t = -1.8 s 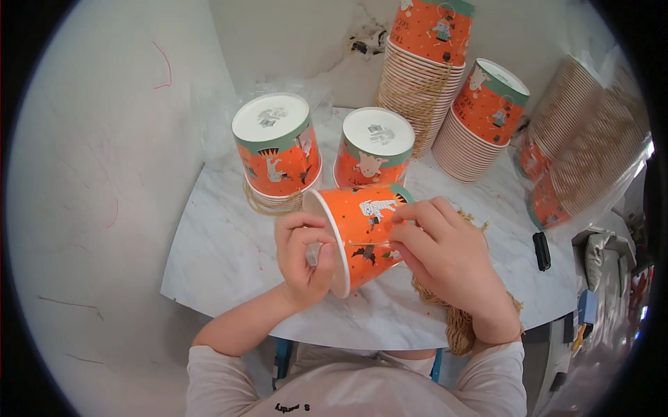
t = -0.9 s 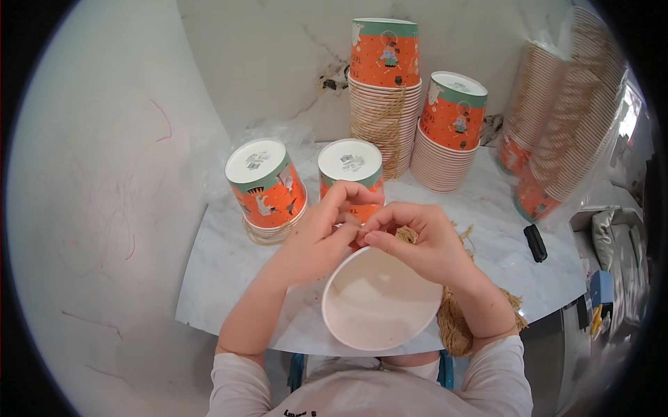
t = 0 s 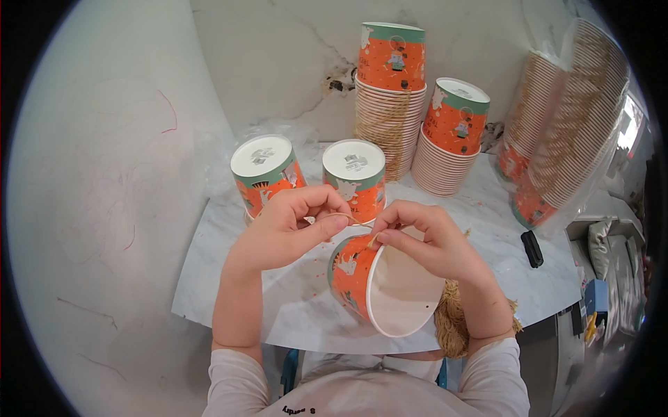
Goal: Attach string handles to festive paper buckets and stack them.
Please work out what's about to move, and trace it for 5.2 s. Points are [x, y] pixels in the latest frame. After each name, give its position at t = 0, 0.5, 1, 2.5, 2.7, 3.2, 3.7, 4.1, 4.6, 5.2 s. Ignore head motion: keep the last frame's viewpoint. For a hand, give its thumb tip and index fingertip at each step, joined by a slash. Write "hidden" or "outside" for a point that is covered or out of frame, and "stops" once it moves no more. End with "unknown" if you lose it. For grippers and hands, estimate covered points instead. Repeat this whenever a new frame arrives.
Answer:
orange festive paper bucket: [384, 284] [379, 286] [376, 294] [375, 253] [370, 253] [375, 250] [376, 252] [372, 251] [361, 246] [399, 269]
tan twine string: [358, 222] [351, 246] [356, 248] [335, 244] [322, 230] [328, 222] [323, 225] [316, 242] [296, 240] [327, 249]
left hand: [344, 222]/[346, 222] [347, 236]/[346, 232] [333, 239]/[339, 250] [317, 230]/[327, 243] [316, 216]/[326, 230] [323, 219]/[322, 216] [316, 223]/[317, 212] [313, 245]/[317, 240] [286, 233]/[292, 224] [315, 252]/[314, 248]
right hand: [382, 235]/[379, 234] [383, 244]/[380, 241] [372, 235]/[368, 232] [357, 222]/[353, 215] [344, 223]/[340, 217] [346, 222]/[347, 213] [334, 223]/[334, 216] [335, 237]/[334, 232] [310, 249]/[307, 234] [346, 258]/[343, 252]

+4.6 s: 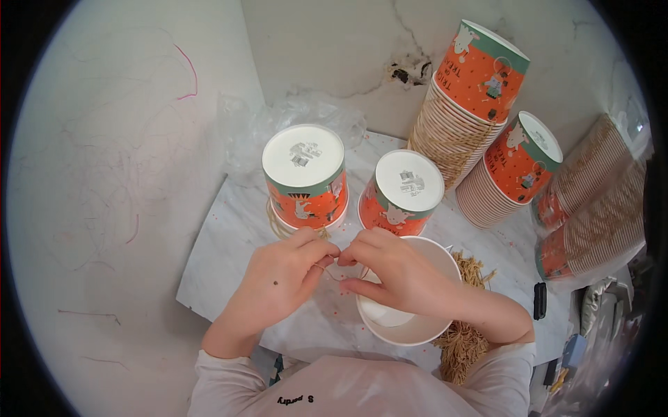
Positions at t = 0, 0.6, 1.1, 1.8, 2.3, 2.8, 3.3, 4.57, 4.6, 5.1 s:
orange festive paper bucket: [405, 296] [433, 324] [415, 330] [421, 320] [423, 316] [421, 317] [419, 318] [426, 312] [426, 312] [424, 307]
tan twine string: [334, 273] [366, 286] [380, 277] [400, 270] [411, 259] [410, 252] [411, 252] [439, 246] stops
left hand: [324, 263]/[333, 254] [352, 287]/[352, 281] [368, 282]/[370, 277] [388, 278]/[396, 265] [404, 250]/[402, 252] [405, 254]/[401, 253] [406, 251]/[412, 241] [430, 247]/[434, 235] [430, 248]/[434, 235] [432, 241]/[429, 226]
right hand: [348, 286]/[348, 267] [384, 300]/[382, 293] [402, 287]/[394, 281] [415, 271]/[412, 263] [413, 278]/[423, 261] [415, 267]/[421, 258] [418, 264]/[424, 254] [444, 249]/[446, 237] stops

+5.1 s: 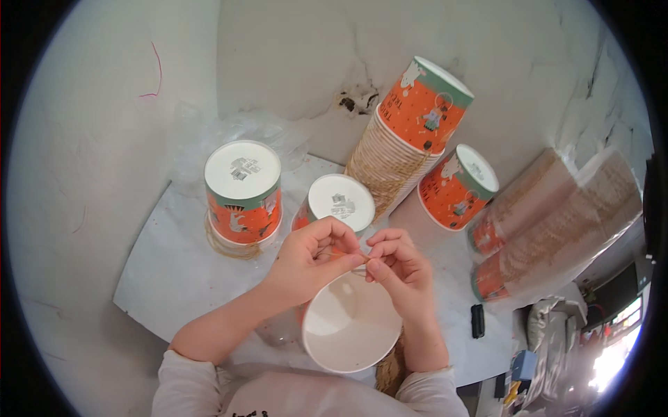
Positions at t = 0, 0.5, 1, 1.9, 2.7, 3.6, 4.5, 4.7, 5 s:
orange festive paper bucket: [351, 321] [345, 326] [343, 323] [339, 323] [340, 313] [345, 344] stops
tan twine string: [366, 260] [364, 263] [353, 266] [349, 269] [346, 259] [344, 273] [315, 255] [315, 255] [337, 275]
left hand: [358, 259]/[355, 245] [358, 264]/[356, 264] [349, 256]/[349, 260] [335, 259]/[333, 256] [333, 245]/[330, 244] [333, 246]/[334, 241] [278, 215]/[277, 209] [276, 212]/[274, 208] [298, 252]/[302, 235]
right hand: [369, 265]/[368, 258] [368, 268]/[366, 259] [360, 270]/[359, 260] [360, 279]/[363, 270] [355, 263]/[353, 255] [342, 252]/[338, 255] [348, 286]/[348, 288] stops

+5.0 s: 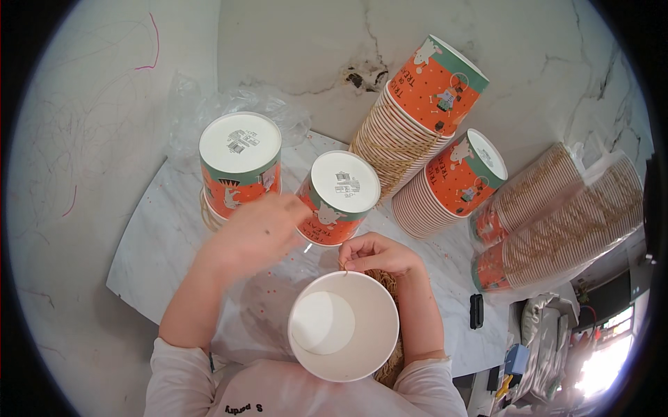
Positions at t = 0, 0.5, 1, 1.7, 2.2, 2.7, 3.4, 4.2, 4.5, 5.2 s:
orange festive paper bucket: [343, 326] [342, 331] [341, 328] [340, 324] [340, 326] [330, 297] [330, 309] stops
tan twine string: [336, 257] [337, 270] [332, 263] [341, 262] [373, 233] [375, 237] [366, 250] [361, 239] [375, 254] [363, 254]
left hand: [295, 232]/[300, 215] [331, 276]/[325, 269] [320, 259]/[310, 260] [345, 253]/[346, 249] [315, 259]/[317, 256] [283, 214]/[283, 210] [360, 261]/[366, 249] [301, 227]/[314, 223] [356, 244]/[367, 230] [349, 257]/[360, 245]
right hand: [345, 269]/[345, 272] [341, 271]/[341, 276] [338, 268]/[337, 273] [361, 213]/[329, 233] [476, 202]/[471, 209] [478, 205]/[467, 218] [391, 227]/[358, 239] [434, 225]/[427, 240] [388, 259]/[383, 273] [373, 258]/[374, 254]

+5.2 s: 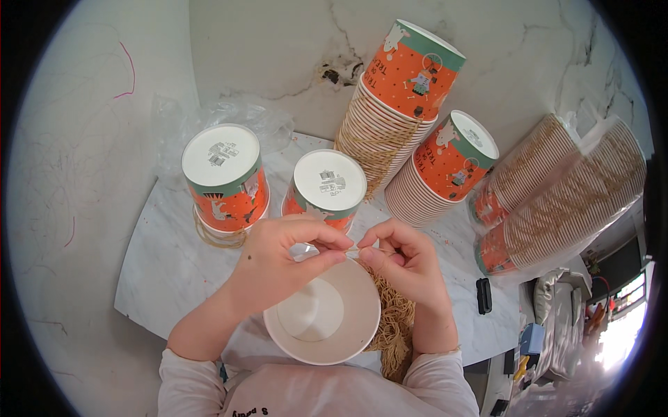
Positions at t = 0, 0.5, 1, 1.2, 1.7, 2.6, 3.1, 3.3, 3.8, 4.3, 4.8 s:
orange festive paper bucket: [322, 309] [322, 309] [322, 309] [322, 309] [322, 309] [327, 275] [334, 281] [331, 281] [335, 289] stops
tan twine string: [353, 251] [362, 249] [358, 247] [354, 254] [374, 229] [388, 223] [358, 248] [343, 259] [337, 269] [339, 271] [335, 274]
left hand: [338, 256]/[347, 242] [341, 249]/[347, 239] [341, 254]/[351, 242] [343, 253]/[351, 245] [347, 328]/[359, 296] [314, 306]/[341, 272] [305, 301]/[319, 275] [305, 305]/[322, 268] [323, 305]/[333, 258] [325, 304]/[334, 259] [318, 274]/[335, 266]
right hand: [363, 254]/[365, 250] [364, 251]/[361, 245] [362, 251]/[364, 244] [359, 257]/[360, 243] [383, 234]/[386, 229] [403, 224]/[408, 220] [370, 250]/[371, 245] [356, 263]/[355, 254] [352, 276]/[350, 266] stops

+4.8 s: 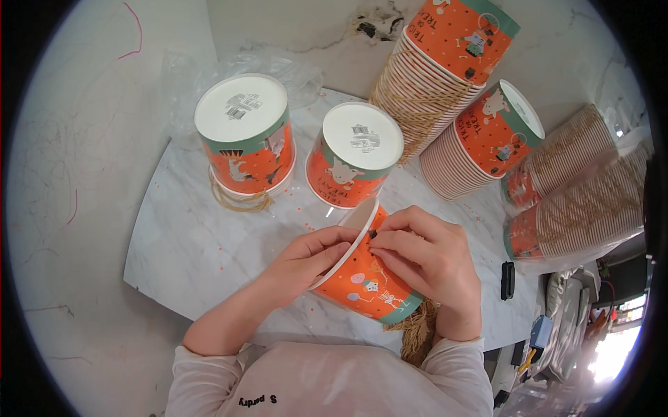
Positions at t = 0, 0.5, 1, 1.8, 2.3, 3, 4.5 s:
orange festive paper bucket: [367, 266] [365, 268] [363, 260] [375, 291] [374, 305] [377, 300] [371, 288]
tan twine string: [369, 248] [365, 254] [372, 239] [380, 248] [375, 233] [379, 216] [354, 257]
left hand: [348, 246]/[367, 236] [351, 251]/[361, 252] [339, 250]/[344, 246] [379, 229]/[379, 222] [364, 225]/[370, 211] [382, 222]/[368, 234] [363, 216]/[362, 206]
right hand: [384, 253]/[385, 242] [381, 259]/[377, 249] [392, 244]/[390, 231] [386, 257]/[390, 239] [388, 251]/[386, 240] [389, 240]/[389, 231] [392, 219]/[393, 208]

